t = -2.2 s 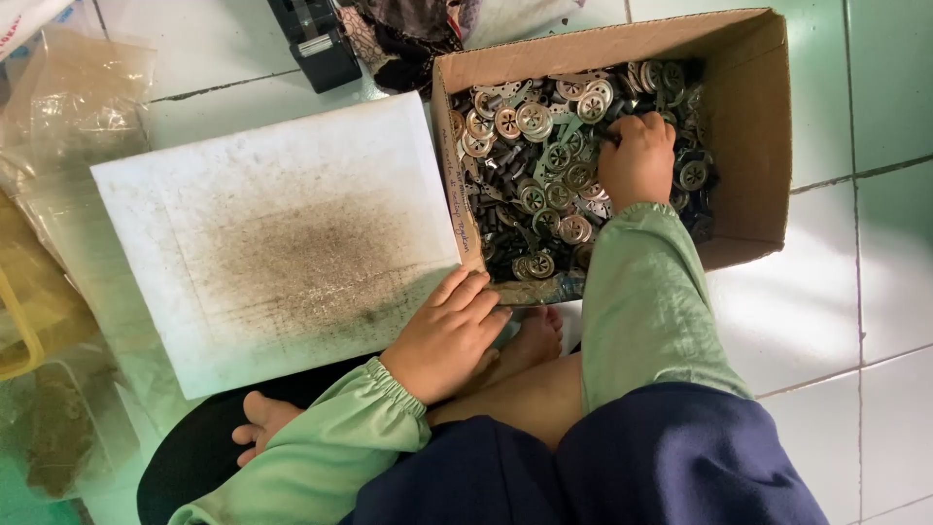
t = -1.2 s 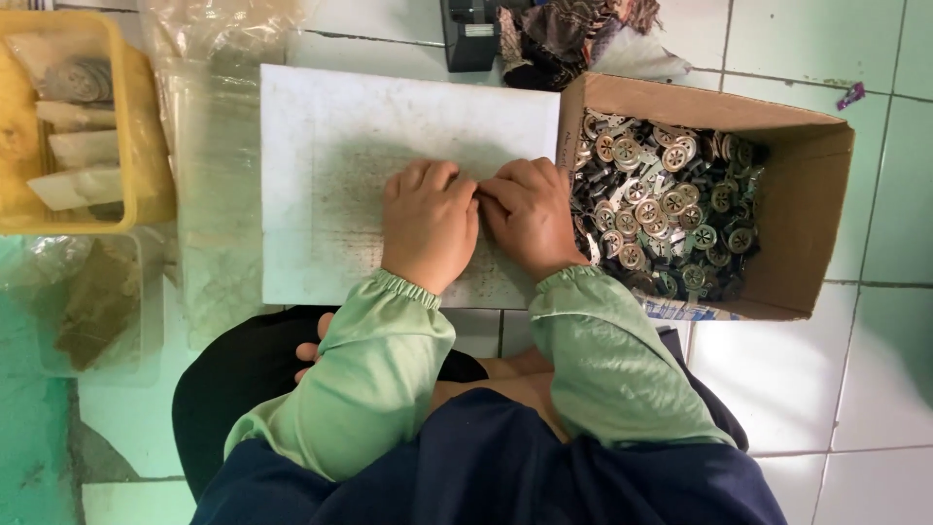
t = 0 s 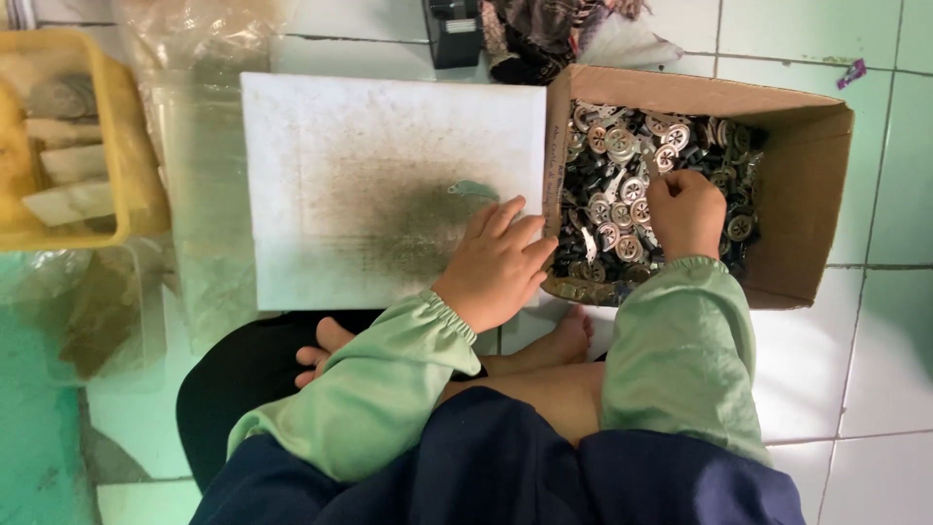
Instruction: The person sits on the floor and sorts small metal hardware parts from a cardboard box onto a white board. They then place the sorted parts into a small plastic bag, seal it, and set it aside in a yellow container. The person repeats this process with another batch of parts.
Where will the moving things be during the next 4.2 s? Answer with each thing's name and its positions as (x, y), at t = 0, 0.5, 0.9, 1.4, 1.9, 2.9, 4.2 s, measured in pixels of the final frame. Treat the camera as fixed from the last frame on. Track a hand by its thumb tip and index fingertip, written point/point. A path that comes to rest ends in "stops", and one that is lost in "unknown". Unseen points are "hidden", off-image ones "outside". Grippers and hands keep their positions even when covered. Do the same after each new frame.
flat curved metal plate: (652, 168) (485, 206) (487, 197) (478, 198) stops
flat curved metal plate: hidden hidden hidden hidden (642, 168) (524, 237) (471, 202)
left hand: (544, 272)/(551, 242) (456, 221)/(457, 190) (463, 209)/(460, 191) (454, 210)/(465, 192) (547, 304)/(574, 265) (464, 228)/(467, 200) (456, 213)/(463, 203)
right hand: (659, 189)/(657, 189) (510, 210)/(507, 207) (510, 202)/(510, 183) (499, 204)/(500, 199) (640, 174)/(641, 163) (542, 240)/(556, 227) (612, 178)/(612, 167)

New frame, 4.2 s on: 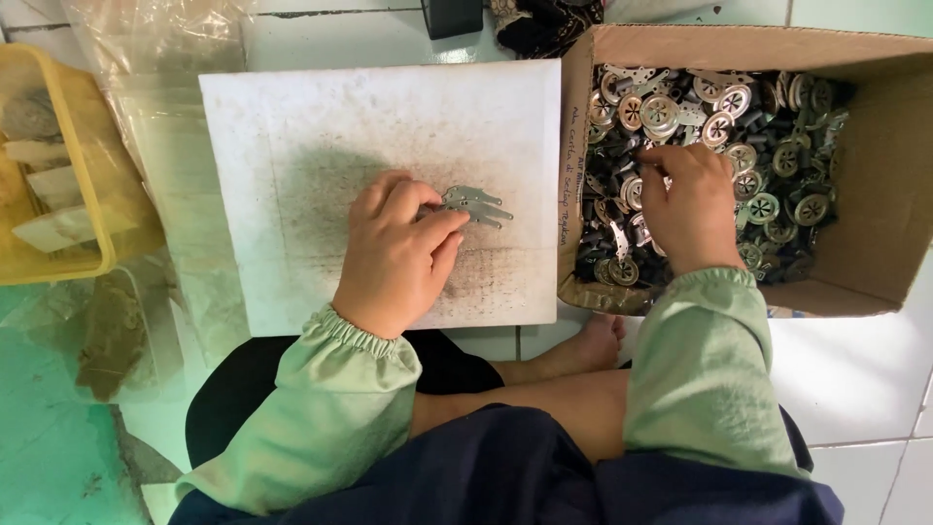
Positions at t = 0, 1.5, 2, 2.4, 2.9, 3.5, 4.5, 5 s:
flat curved metal plate: hidden hidden hidden hidden hidden hidden (550, 217) (470, 231)
left hand: (455, 233)/(462, 222) (594, 327)/(603, 296) (613, 278)/(618, 266) (590, 262)/(588, 245) (485, 296)/(479, 278) (601, 279)/(579, 282) (425, 229)/(423, 215) (437, 239)/(431, 215)
right hand: (646, 169)/(647, 155) (650, 183)/(646, 175) (657, 169)/(640, 155) (640, 170)/(633, 160) (696, 206)/(690, 191) (611, 224)/(622, 210) (591, 221)/(590, 231) (482, 238)/(478, 234)

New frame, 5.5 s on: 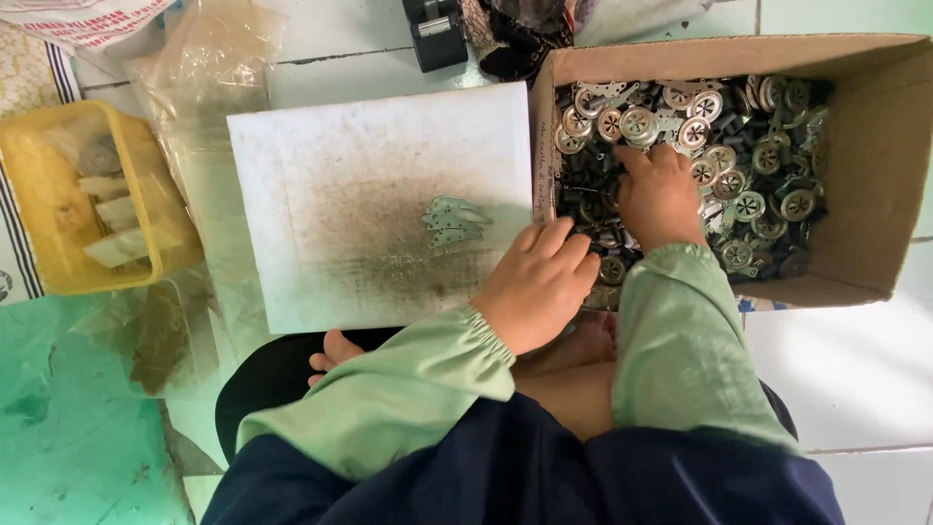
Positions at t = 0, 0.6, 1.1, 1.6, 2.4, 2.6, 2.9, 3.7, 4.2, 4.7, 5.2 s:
flat curved metal plate: hidden hidden hidden (606, 214) (465, 254) (457, 252) stops
flat curved metal plate: hidden hidden hidden hidden hidden hidden hidden hidden hidden (671, 213) (632, 199)
left hand: (588, 273)/(588, 263) (587, 221)/(585, 216) (591, 222)/(597, 218) (475, 302)/(476, 282) (447, 272)/(450, 257) (560, 288)/(565, 270) (630, 285)/(634, 260) (629, 319)/(621, 275) (622, 318)/(619, 269) (630, 326)/(626, 294) (450, 278)/(452, 258)
right hand: (627, 179)/(621, 155) (631, 176)/(624, 160) (624, 200)/(626, 196) (605, 231)/(600, 216) (473, 262)/(475, 261) (572, 223)/(567, 207) (682, 205)/(690, 176) (594, 225)/(581, 215) (642, 140)/(639, 123) (678, 220)/(666, 204) (668, 225)/(665, 209)

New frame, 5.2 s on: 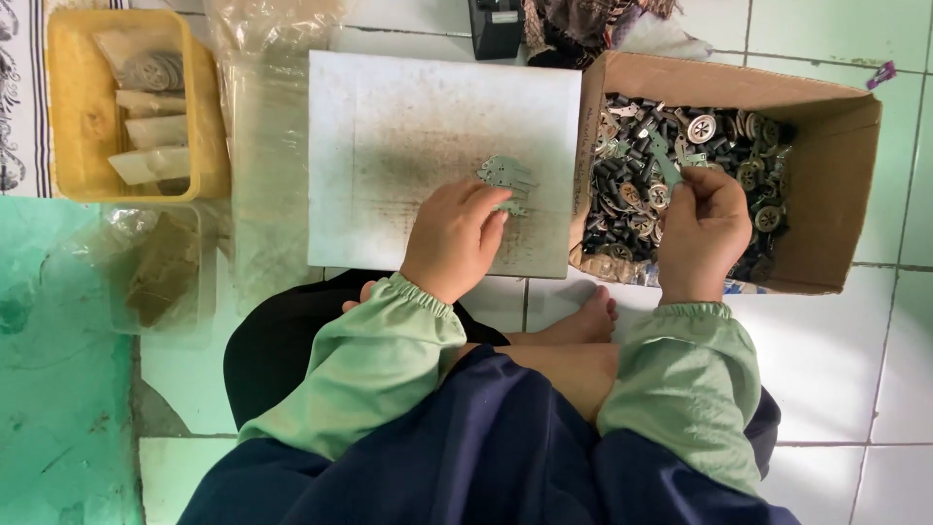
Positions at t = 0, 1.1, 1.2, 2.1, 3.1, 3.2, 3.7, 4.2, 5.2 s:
flat curved metal plate: (665, 160) (506, 203) (509, 205) hidden (506, 207) stops
flat curved metal plate: hidden hidden hidden hidden (664, 173) (672, 168) (523, 163) (534, 153) (536, 162)
left hand: (503, 212)/(508, 195) (483, 187)/(486, 186) (488, 194)/(488, 193) (594, 224)/(586, 215) (616, 257)/(616, 241) (622, 278)/(629, 248) (483, 177)/(502, 144) (495, 183)/(514, 153) (615, 236)/(618, 221)
right hand: (686, 190)/(686, 175) (526, 206)/(524, 202) (530, 209)/(528, 203) (636, 179)/(634, 164) (664, 188)/(669, 185) (679, 176)/(676, 176) (534, 177)/(527, 162) (535, 167)/(530, 156) (668, 166)/(673, 161)

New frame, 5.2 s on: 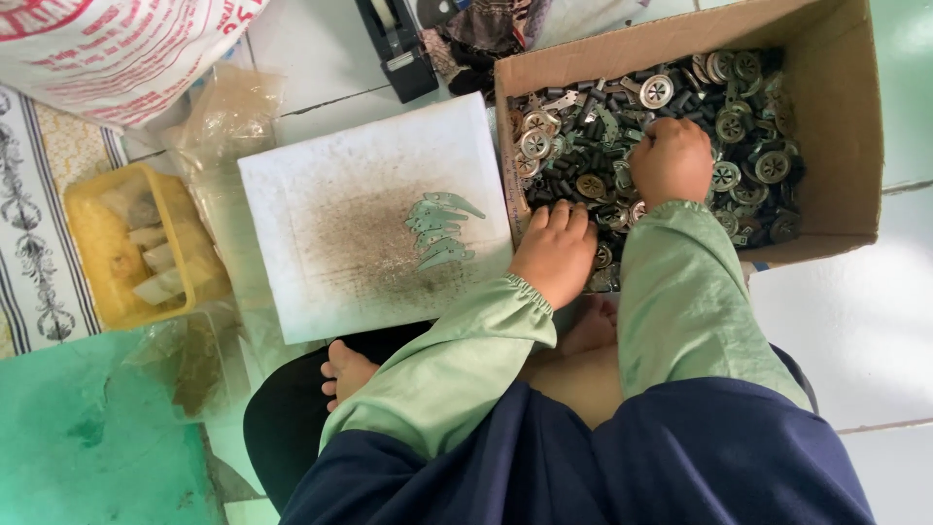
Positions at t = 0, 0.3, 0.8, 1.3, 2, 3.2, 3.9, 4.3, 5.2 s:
flat curved metal plate: hidden (576, 143) (468, 205) (453, 192) stops
left hand: (586, 244)/(588, 227) (526, 265)/(526, 233) (434, 251)/(445, 216) (455, 248)/(466, 216) (586, 207)/(581, 193) (436, 260)/(439, 235) (601, 282)/(598, 250) (622, 291)/(607, 244) (606, 297)/(613, 248)
right hand: (648, 145)/(652, 138) (585, 166)/(586, 154) (486, 219)/(483, 206) (594, 141)/(599, 129) (608, 139)/(618, 126) (471, 226)/(470, 214) (689, 201)/(690, 180) (680, 175)/(709, 143) (686, 152)/(686, 120)

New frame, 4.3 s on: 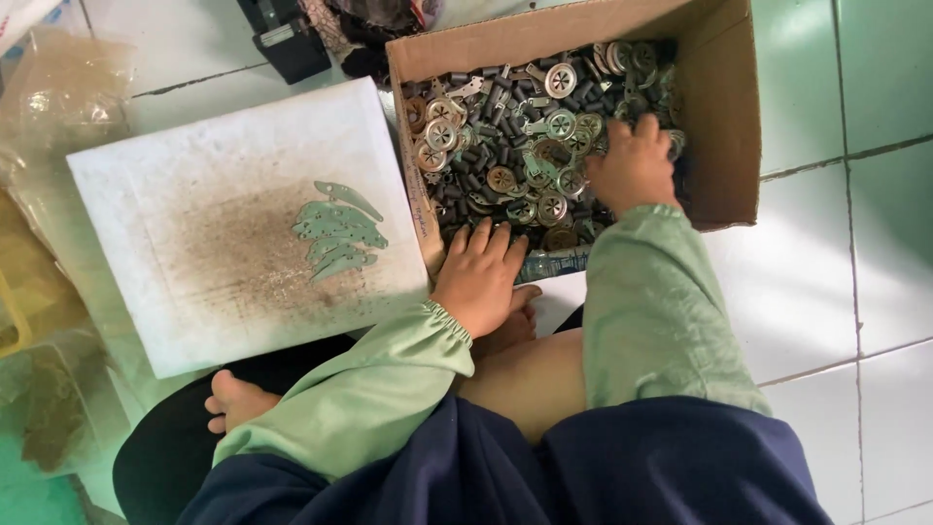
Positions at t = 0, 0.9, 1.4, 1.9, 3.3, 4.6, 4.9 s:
flat curved metal plate: hidden hidden hidden (547, 166) (341, 250) (320, 292) (320, 292)
left hand: (538, 287)/(522, 239) (525, 292)/(529, 242) (516, 287)/(530, 240) (523, 272)/(530, 234) (284, 247)/(290, 215) (282, 420)/(276, 420) (146, 402)/(133, 391)
right hand: (589, 164)/(614, 131) (592, 142)/(590, 110) (562, 162)/(565, 143) (552, 170)/(554, 165) (385, 246)/(372, 235) (346, 344)/(331, 351) (212, 381)/(196, 389)

